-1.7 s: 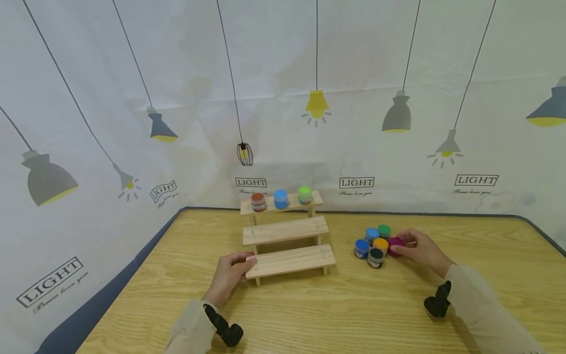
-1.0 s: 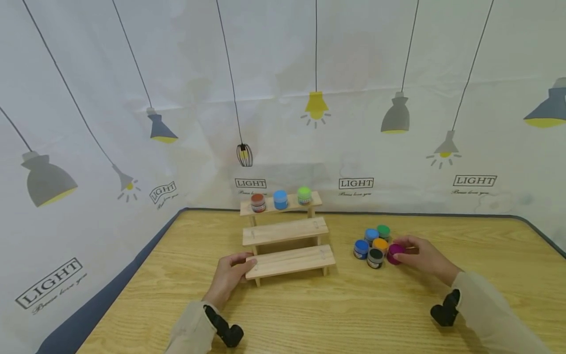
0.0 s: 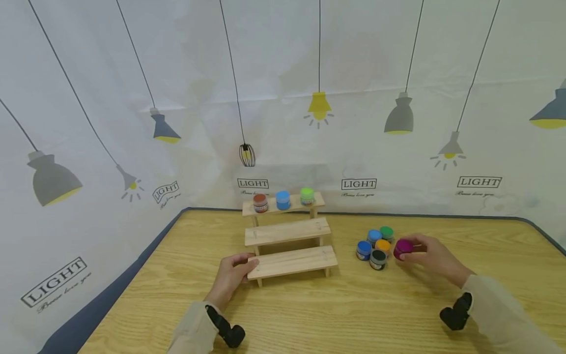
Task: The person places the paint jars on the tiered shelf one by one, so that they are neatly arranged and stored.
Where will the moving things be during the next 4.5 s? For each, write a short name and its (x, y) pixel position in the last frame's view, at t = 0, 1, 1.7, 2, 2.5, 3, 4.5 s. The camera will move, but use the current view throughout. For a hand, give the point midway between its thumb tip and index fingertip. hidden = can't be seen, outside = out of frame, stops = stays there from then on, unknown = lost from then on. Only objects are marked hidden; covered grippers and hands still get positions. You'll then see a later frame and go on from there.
magenta paint jar: (403, 249) (348, 246) (296, 233) (281, 230) (267, 230) stops
right hand: (394, 244) (344, 239) (295, 228) (279, 225) (266, 225) (265, 227) (280, 225)

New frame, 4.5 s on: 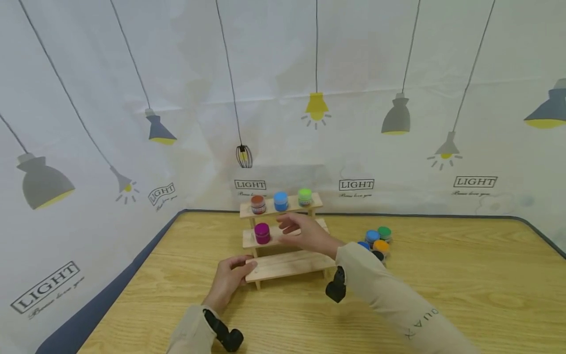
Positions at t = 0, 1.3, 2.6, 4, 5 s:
black paint jar: (378, 257) (378, 257) (377, 259) (378, 266) (378, 270)
right hand: (278, 226) (363, 238) (370, 252) (369, 261) (367, 262)

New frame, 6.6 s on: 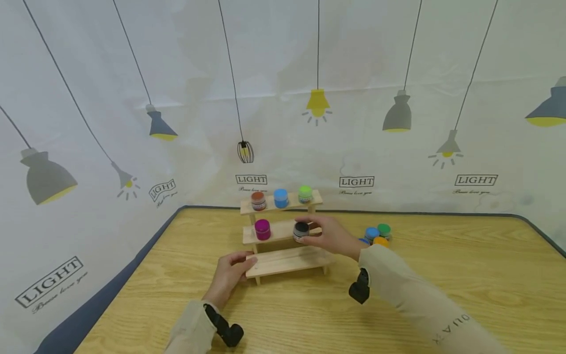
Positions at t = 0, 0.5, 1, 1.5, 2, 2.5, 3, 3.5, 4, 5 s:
black paint jar: (301, 232) (289, 223) stops
right hand: (298, 228) (286, 220) (285, 221) (285, 220) (285, 221) (284, 222) (295, 219) (312, 229) (345, 230) (377, 235)

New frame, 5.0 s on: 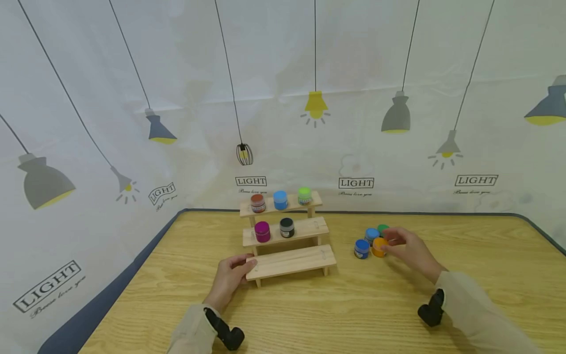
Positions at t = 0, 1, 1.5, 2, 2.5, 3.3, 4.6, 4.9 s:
orange paint jar: (379, 247) (380, 246) (380, 250) (382, 247) (373, 246) (342, 248) (313, 222) (311, 222)
right hand: (377, 236) (373, 241) (374, 244) (375, 241) (368, 240) (338, 241) (310, 216) (309, 218)

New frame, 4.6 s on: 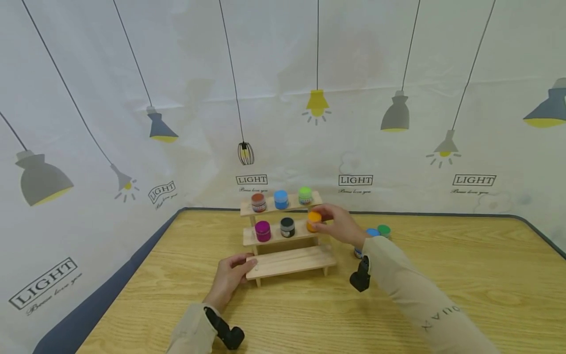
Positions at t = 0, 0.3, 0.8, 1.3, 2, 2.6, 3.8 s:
right hand: (311, 216) (309, 217) (309, 219) (310, 220) (329, 215) (359, 224) (359, 242)

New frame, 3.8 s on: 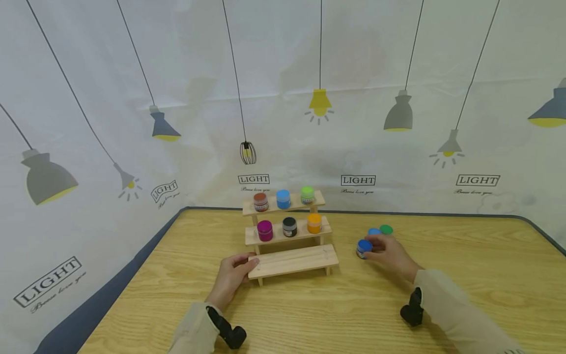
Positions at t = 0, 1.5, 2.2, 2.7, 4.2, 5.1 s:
dark blue paint jar: (364, 249) (363, 249) (348, 251) (320, 259) (271, 262) (270, 262)
right hand: (361, 242) (357, 243) (341, 247) (316, 253) (269, 258) (269, 257)

